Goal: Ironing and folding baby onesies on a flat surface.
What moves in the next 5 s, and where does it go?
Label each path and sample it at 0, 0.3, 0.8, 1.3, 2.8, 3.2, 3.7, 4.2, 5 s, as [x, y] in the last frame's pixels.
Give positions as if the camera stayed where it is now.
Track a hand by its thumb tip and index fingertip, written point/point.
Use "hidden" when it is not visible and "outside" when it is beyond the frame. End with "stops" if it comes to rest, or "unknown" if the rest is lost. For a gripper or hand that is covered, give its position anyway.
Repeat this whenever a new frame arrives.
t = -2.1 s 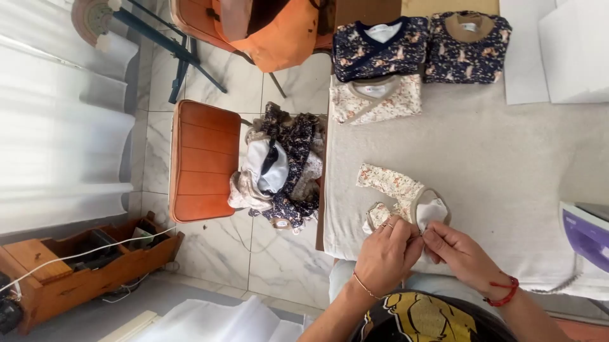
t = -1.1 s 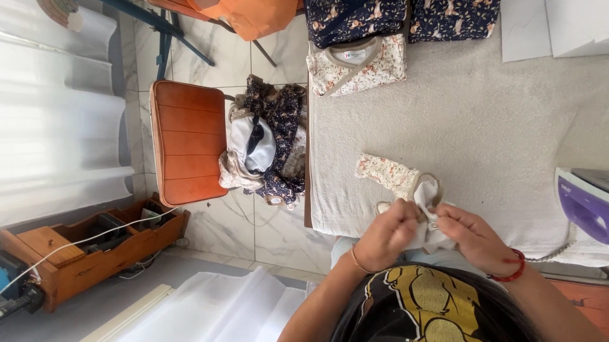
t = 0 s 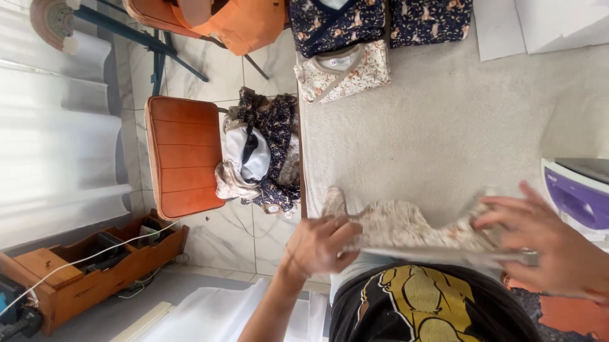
cream floral baby onesie: [419, 230] [434, 209] [428, 156] [434, 161] [430, 146] [433, 157] [435, 158] [421, 153] [417, 143]
purple and white iron: [579, 193] [579, 193] [579, 193] [579, 193] [579, 193] [579, 193] [584, 194] [453, 178] [447, 152]
left hand: [359, 237]/[357, 236] [361, 182]/[354, 175] [420, 223]/[417, 209] [407, 155]/[413, 161] [410, 230]/[417, 210] [426, 234]/[438, 219] [382, 186]/[374, 176] [330, 152]/[328, 162] [336, 152]/[334, 136]
right hand: [493, 265]/[481, 258] [490, 183]/[507, 183] [481, 159]/[484, 160] [493, 141]/[480, 114] [474, 170]/[463, 167] [499, 189]/[483, 182] [574, 210]/outside [447, 186]/[455, 194] [424, 164]/[443, 179]

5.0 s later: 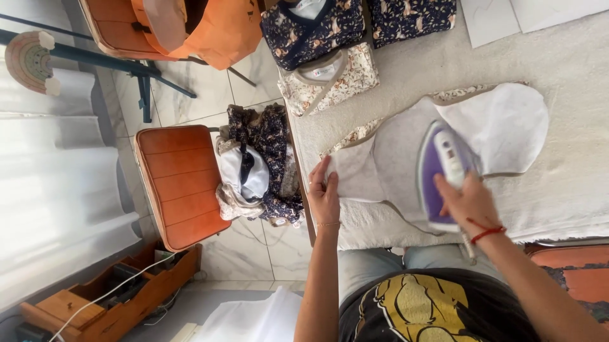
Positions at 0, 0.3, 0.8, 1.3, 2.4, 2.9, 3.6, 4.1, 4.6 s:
cream floral baby onesie: [414, 150] [434, 146] [410, 152] [436, 143] [426, 181] [427, 157] [428, 152] [406, 158] [432, 147]
purple and white iron: [445, 173] [400, 172] [440, 153] [399, 159] [434, 156] [433, 216] [413, 199] [440, 150] [407, 183]
left hand: [331, 174]/[326, 158] [336, 179]/[329, 162] [335, 178]/[328, 162] [340, 178]/[334, 162] [449, 234]/[446, 232] [405, 249]/[406, 248] [345, 212]/[340, 218] [344, 213]/[340, 218] [331, 213]/[326, 210]
right hand: [423, 178]/[446, 189] [375, 174]/[399, 183] [425, 150]/[442, 166] [377, 162]/[399, 171] [424, 166]/[451, 159] [427, 236]/[447, 226] [398, 210]/[421, 209] [424, 144]/[444, 152] [384, 192]/[409, 192]

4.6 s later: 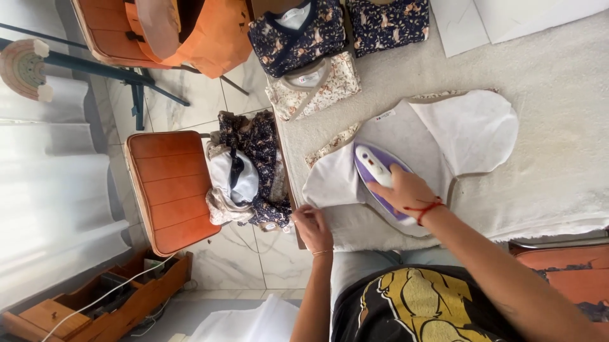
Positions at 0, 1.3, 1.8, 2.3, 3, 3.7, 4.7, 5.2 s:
cream floral baby onesie: [411, 147] [419, 159] [410, 165] [409, 162] [407, 157] [404, 144] [418, 162] [421, 162]
purple and white iron: [385, 181] [571, 178] stops
left hand: [316, 212]/[312, 209] [375, 146]/[382, 141] [366, 133]/[362, 137] [374, 205]/[372, 196] [350, 142]/[342, 139] [380, 156]/[377, 147] [418, 138]/[415, 127] [427, 133]/[425, 124]
right hand: [363, 188]/[388, 189] [495, 216]/[510, 214] [424, 144]/[433, 135] [440, 153]/[432, 155] [410, 174]/[403, 164] [384, 191]/[382, 150] [434, 132]/[433, 125] [434, 134]/[432, 122]

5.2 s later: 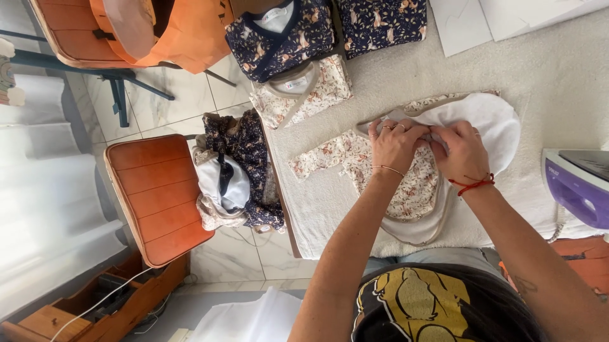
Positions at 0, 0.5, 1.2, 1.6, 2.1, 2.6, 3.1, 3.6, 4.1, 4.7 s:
cream floral baby onesie: [419, 169] [422, 167] [427, 165] [412, 162] [411, 160] [408, 163] [410, 175] [406, 177] [384, 174] [398, 160]
purple and white iron: [579, 185] [579, 185] [579, 185] [579, 185] [579, 185] [579, 185] [582, 191] [479, 215] [408, 186] [381, 203]
left hand: [425, 143]/[423, 133] [427, 141]/[425, 137] [423, 136]/[424, 138] [427, 123]/[431, 129] [427, 126]/[429, 121] [354, 143]/[336, 138] [380, 225]/[378, 213] [335, 170]/[329, 173] [330, 140]/[320, 146] [326, 139]/[318, 149]
right hand: [432, 142]/[431, 130] [441, 138]/[443, 131] [440, 138]/[442, 131] [437, 139]/[442, 131] [439, 138]/[442, 131] [418, 212]/[422, 207] [567, 213]/[595, 219] [473, 234]/[486, 214] [389, 188]/[417, 190] [364, 212]/[393, 207]

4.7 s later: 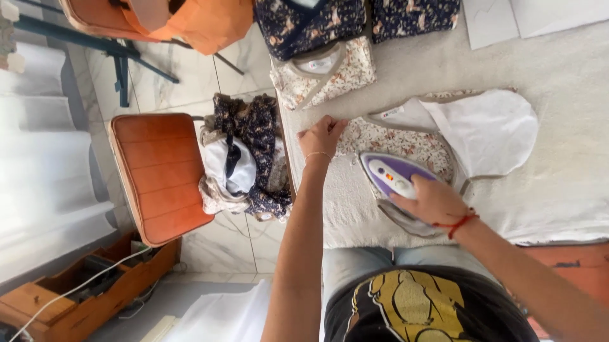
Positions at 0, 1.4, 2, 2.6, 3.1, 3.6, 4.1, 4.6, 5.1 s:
cream floral baby onesie: [419, 147] [431, 161] [426, 167] [475, 107] [444, 144] [445, 142] [446, 143] [443, 138] [441, 135]
purple and white iron: [404, 185] outside outside outside [601, 193] [604, 189] [491, 221] [435, 211] [426, 186]
left hand: [346, 121]/[336, 132] [458, 105]/[458, 94] [479, 131]/[483, 126] [405, 148]/[410, 168] [386, 173]/[380, 167] [393, 153]/[381, 154] [392, 157]/[388, 158] [379, 162]/[381, 157] [372, 160]/[375, 149]
right hand: [385, 195]/[413, 193] [600, 218]/[601, 221] [505, 147]/[538, 140] [535, 207]/[525, 206] [588, 226]/outside [572, 214]/[598, 237] [496, 229]/[511, 217] [426, 234]/[447, 216] [411, 197]/[441, 193]

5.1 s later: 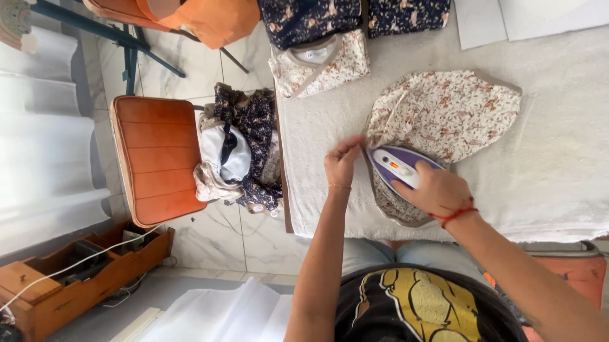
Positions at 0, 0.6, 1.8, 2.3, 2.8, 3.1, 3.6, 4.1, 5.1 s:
cream floral baby onesie: [428, 133] [426, 138] [426, 139] [426, 139] [426, 139] [424, 141] [433, 149] [391, 168] [419, 222]
purple and white iron: [409, 178] [432, 180] [456, 192] [428, 178] [412, 184] [444, 201] [568, 173] [547, 177] [548, 190]
left hand: [359, 149]/[363, 138] [370, 210]/[365, 216] [324, 196]/[324, 204] [328, 197]/[327, 205] [339, 183]/[337, 187] [366, 154]/[364, 150] [378, 158]/[375, 159] [399, 200]/[401, 208] [348, 213]/[338, 195]
right hand: [393, 185]/[422, 183] [424, 196]/[452, 189] [444, 213]/[463, 200] [414, 195]/[434, 185] [401, 201]/[422, 196] [427, 221]/[446, 206] [565, 208]/[581, 185] [527, 225]/[536, 215] [453, 214]/[461, 218]

